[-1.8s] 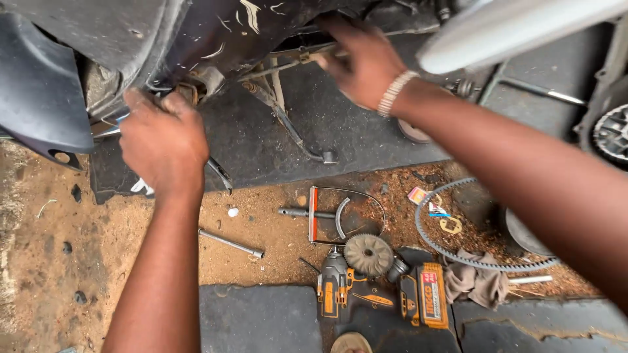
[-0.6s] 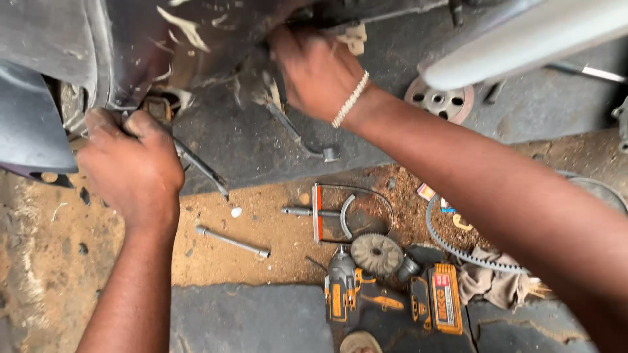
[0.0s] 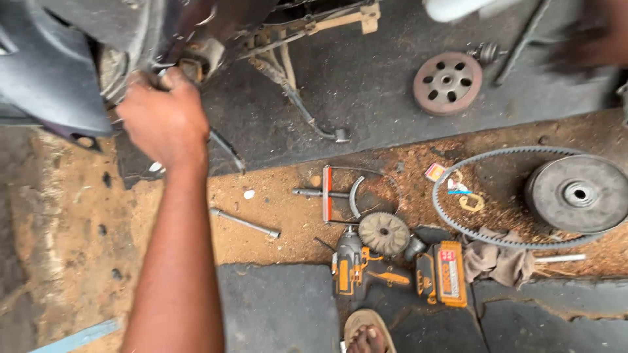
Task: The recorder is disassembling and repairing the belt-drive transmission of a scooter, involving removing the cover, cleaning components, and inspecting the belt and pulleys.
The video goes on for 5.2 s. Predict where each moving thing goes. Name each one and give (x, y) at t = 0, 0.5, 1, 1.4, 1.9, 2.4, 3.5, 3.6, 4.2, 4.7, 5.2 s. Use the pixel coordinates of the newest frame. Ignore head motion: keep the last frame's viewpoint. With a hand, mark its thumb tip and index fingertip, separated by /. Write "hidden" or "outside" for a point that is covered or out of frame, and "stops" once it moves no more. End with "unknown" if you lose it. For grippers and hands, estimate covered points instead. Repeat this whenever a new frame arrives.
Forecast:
white cloth rag: (156, 167) (161, 153) (168, 151) (165, 153) (155, 159) (158, 155) (164, 155) (164, 155) (163, 155) (163, 156) (162, 151)
left hand: (170, 73)/(164, 84) (170, 58)/(158, 67) (176, 58)/(171, 69) (171, 60)/(176, 80) (160, 62)/(163, 81) (163, 61)/(164, 78) (167, 68)/(174, 84) (167, 67)/(175, 84) (168, 67)/(173, 86) (166, 66)/(167, 81) (166, 65)/(164, 76)

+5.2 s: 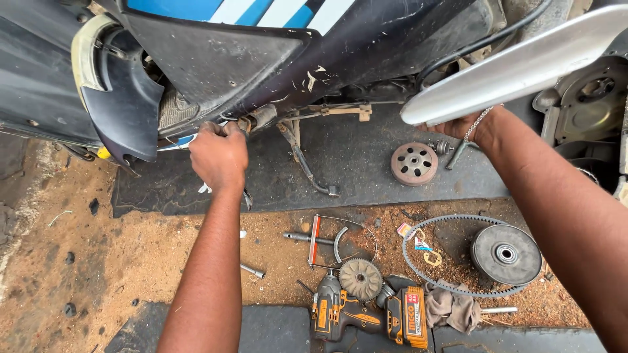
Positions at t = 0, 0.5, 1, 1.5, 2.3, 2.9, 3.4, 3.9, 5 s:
white cloth rag: (204, 188) (204, 189) (206, 190) (207, 187) (353, 198) (372, 178) (386, 177) (430, 191) (315, 198)
left hand: (230, 126)/(223, 133) (232, 127)/(226, 135) (231, 130)/(228, 138) (233, 125)/(227, 134) (304, 164)/(316, 165) (378, 169)/(377, 167) (394, 164)/(380, 160) (440, 202)/(434, 155) (305, 212)/(305, 189)
right hand: (438, 87)/(424, 96) (438, 78)/(418, 93) (473, 79)/(446, 89) (446, 80)/(430, 95) (392, 178)/(395, 191) (378, 196)/(383, 170) (540, 143)/(545, 142) (433, 187)/(433, 183) (440, 260)/(446, 248)

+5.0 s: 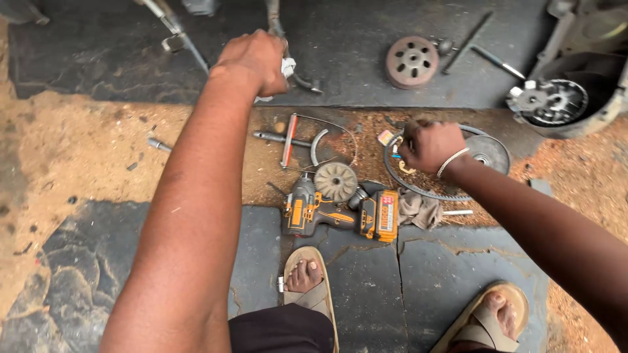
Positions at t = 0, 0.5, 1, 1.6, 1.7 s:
white cloth rag: (286, 69) (286, 113) (352, 132) (326, 178) (334, 179)
left hand: (272, 85)/(273, 56) (293, 99)/(280, 71) (261, 165)/(266, 156) (279, 160)/(273, 156) (280, 159)/(272, 156)
right hand: (407, 157)/(414, 145) (290, 120)/(296, 87) (366, 130)/(360, 119) (335, 168)/(327, 155) (335, 159)/(331, 156)

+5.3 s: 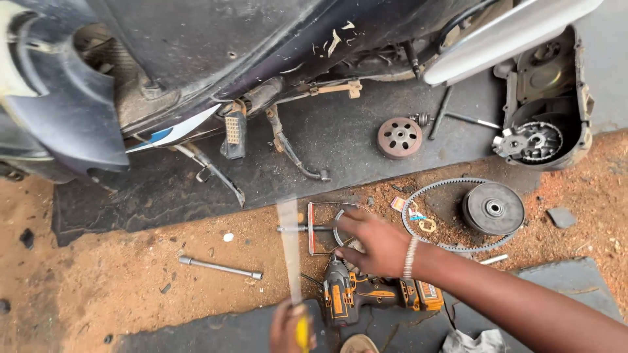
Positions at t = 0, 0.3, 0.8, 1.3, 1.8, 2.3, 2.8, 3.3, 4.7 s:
long yellow-handled screwdriver: (295, 284) (353, 193) (375, 155) (383, 143) (383, 144) (372, 142) (338, 156) (345, 142) (308, 149)
left hand: (299, 327)/(301, 323) (330, 213)/(324, 199) (343, 179)/(339, 159) (330, 183)/(340, 162) (337, 193)/(338, 171) (341, 191)/(343, 167) (340, 169)/(323, 146) (298, 136)/(277, 142) (271, 141)/(245, 127)
right hand: (341, 256)/(334, 237) (365, 209)/(353, 197) (396, 120)/(398, 123) (412, 116)/(409, 116) (408, 116)/(405, 117) (383, 118)/(381, 120) (334, 160)/(329, 158) (347, 141)/(342, 126) (313, 143)/(304, 131)

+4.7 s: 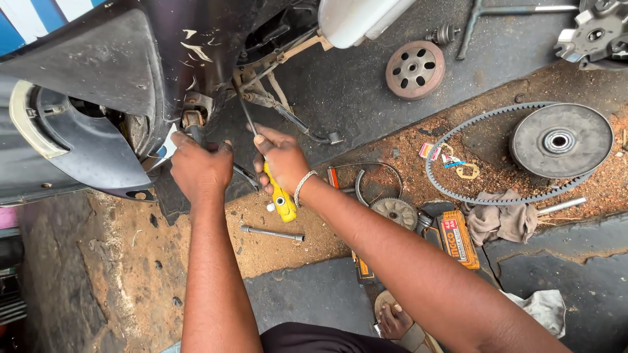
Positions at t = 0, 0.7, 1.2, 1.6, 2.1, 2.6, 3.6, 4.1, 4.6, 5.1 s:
long yellow-handled screwdriver: (260, 145) (261, 144) (264, 145) (272, 139) (269, 144) (266, 144) (263, 151) stops
left hand: (225, 148)/(194, 144) (225, 146)/(188, 142) (226, 145)/(189, 142) (221, 143)/(184, 141) (225, 144)/(189, 142) (223, 142)/(188, 141) (220, 140)/(182, 139) (223, 138)/(181, 135) (221, 139)/(187, 139) (218, 142)/(184, 142)

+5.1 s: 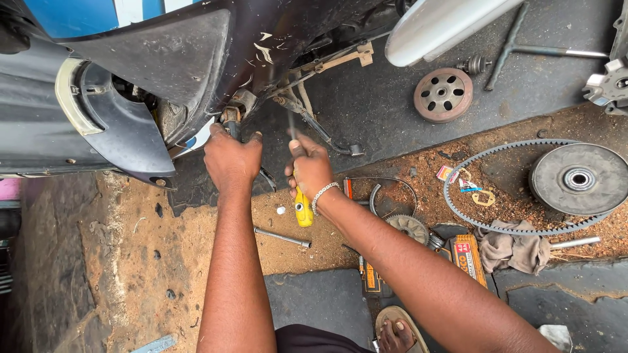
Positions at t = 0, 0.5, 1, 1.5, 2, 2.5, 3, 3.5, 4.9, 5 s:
long yellow-handled screwdriver: (295, 152) (293, 150) (297, 148) (293, 149) (292, 154) (297, 145) (295, 145) (300, 140) stops
right hand: (298, 142)/(298, 128) (295, 141)/(295, 127) (296, 140)/(297, 127) (292, 144)/(294, 128) (291, 147)/(293, 131) (294, 133)/(296, 120) (292, 138)/(291, 120) (296, 139)/(294, 124) (292, 133)/(288, 116) (295, 133)/(289, 117)

